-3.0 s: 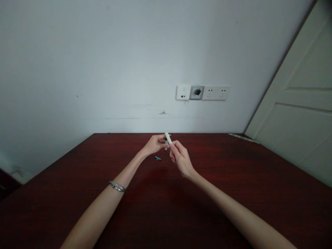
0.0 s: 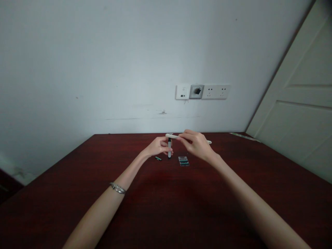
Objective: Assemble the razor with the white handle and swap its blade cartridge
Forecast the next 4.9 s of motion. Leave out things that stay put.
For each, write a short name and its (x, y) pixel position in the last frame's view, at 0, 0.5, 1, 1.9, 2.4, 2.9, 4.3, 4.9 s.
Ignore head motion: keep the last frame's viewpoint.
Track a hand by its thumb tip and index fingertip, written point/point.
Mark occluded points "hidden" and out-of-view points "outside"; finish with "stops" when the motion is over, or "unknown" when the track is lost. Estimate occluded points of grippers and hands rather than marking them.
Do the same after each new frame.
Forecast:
white and black razor handle: (170, 146) (167, 143) (161, 140) (158, 142) (158, 143) (159, 141) (165, 146) (165, 147)
long white cleaning brush: (189, 139) (196, 135) (187, 145) (176, 177) stops
left hand: (174, 151)/(171, 146) (170, 147)/(168, 143) (164, 144)/(162, 140) (161, 146)/(160, 143) (161, 147)/(160, 144) (162, 146)/(161, 143) (168, 151)/(167, 148) (168, 152)/(167, 149)
right hand: (180, 138)/(178, 139) (189, 131)/(186, 133) (181, 140)/(177, 140) (172, 169)/(174, 171) (170, 170)/(173, 173) (187, 150)/(186, 151) (185, 161)/(184, 162) (184, 159)/(185, 162)

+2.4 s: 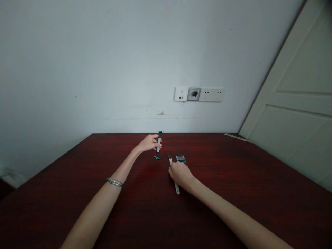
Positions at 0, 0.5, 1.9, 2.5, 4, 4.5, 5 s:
white and black razor handle: (159, 142) (160, 140) (166, 145) (166, 146) (165, 144) (167, 143) (162, 141)
left hand: (162, 146)/(161, 143) (162, 145)/(162, 142) (168, 150)/(167, 146) (168, 151)/(167, 148) (168, 149)/(166, 146) (170, 148)/(169, 145) (170, 141)/(168, 138)
right hand: (170, 168)/(173, 171) (186, 148)/(185, 150) (184, 159)/(183, 160) (184, 158)/(184, 160) (181, 148)/(181, 150) (181, 147)/(180, 148) (182, 146)/(180, 147)

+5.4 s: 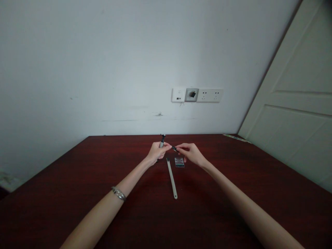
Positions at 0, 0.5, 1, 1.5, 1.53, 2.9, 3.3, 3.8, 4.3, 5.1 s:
white and black razor handle: (161, 146) (161, 146) (159, 146) (159, 146) (159, 146) (164, 144) (167, 145) (171, 149) (169, 147) (168, 149)
green and black blade cartridge: (175, 149) (174, 149) (173, 147) (173, 146) (173, 146) (171, 134) (171, 136) (170, 137) stops
left hand: (172, 146)/(169, 147) (172, 147)/(170, 149) (170, 145)/(167, 146) (170, 144)/(167, 145) (170, 144)/(167, 145) (167, 141)/(168, 145) (172, 145)/(170, 148) (175, 151)/(174, 154) (171, 147)/(173, 152) (169, 148)/(169, 159)
right hand: (177, 149)/(175, 150) (176, 150)/(174, 150) (177, 150)/(175, 147) (176, 148)/(175, 146) (176, 148)/(175, 146) (175, 135)/(174, 134) (175, 137)/(174, 136) (174, 138)/(172, 136) stops

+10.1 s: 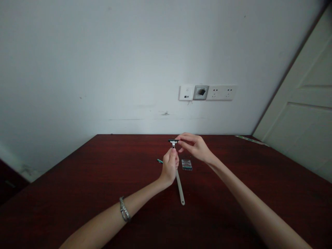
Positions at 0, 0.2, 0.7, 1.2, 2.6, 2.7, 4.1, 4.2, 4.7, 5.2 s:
white and black razor handle: (174, 150) (174, 150) (172, 148) (163, 141) hidden hidden (167, 174) stops
green and black blade cartridge: (173, 140) (173, 141) (172, 139) (159, 126) hidden hidden (168, 160) stops
left hand: (175, 148)/(176, 158) (175, 148)/(176, 158) (174, 147)/(174, 155) (165, 135)/(167, 138) (146, 140)/(146, 141) (145, 140)/(145, 141) (147, 144)/(146, 147) stops

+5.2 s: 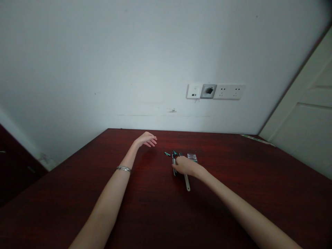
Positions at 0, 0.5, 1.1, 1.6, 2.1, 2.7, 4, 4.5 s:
green and black blade cartridge: (168, 154) (168, 154) (168, 154) (168, 151) (189, 139) (189, 141) (191, 144) (188, 132)
left hand: (158, 138)/(157, 141) (164, 149)/(165, 148) (166, 155)/(168, 154) (167, 151)/(167, 151) (187, 140)/(187, 140) (187, 141)/(187, 142) (190, 145)/(189, 146) (190, 133)/(187, 136)
right hand: (174, 164)/(177, 167) (193, 149)/(196, 156) (198, 156)/(202, 163) (198, 154)/(200, 160) (194, 137)/(192, 136) (192, 140)/(191, 140) (193, 139)/(188, 136) (194, 137)/(192, 135)

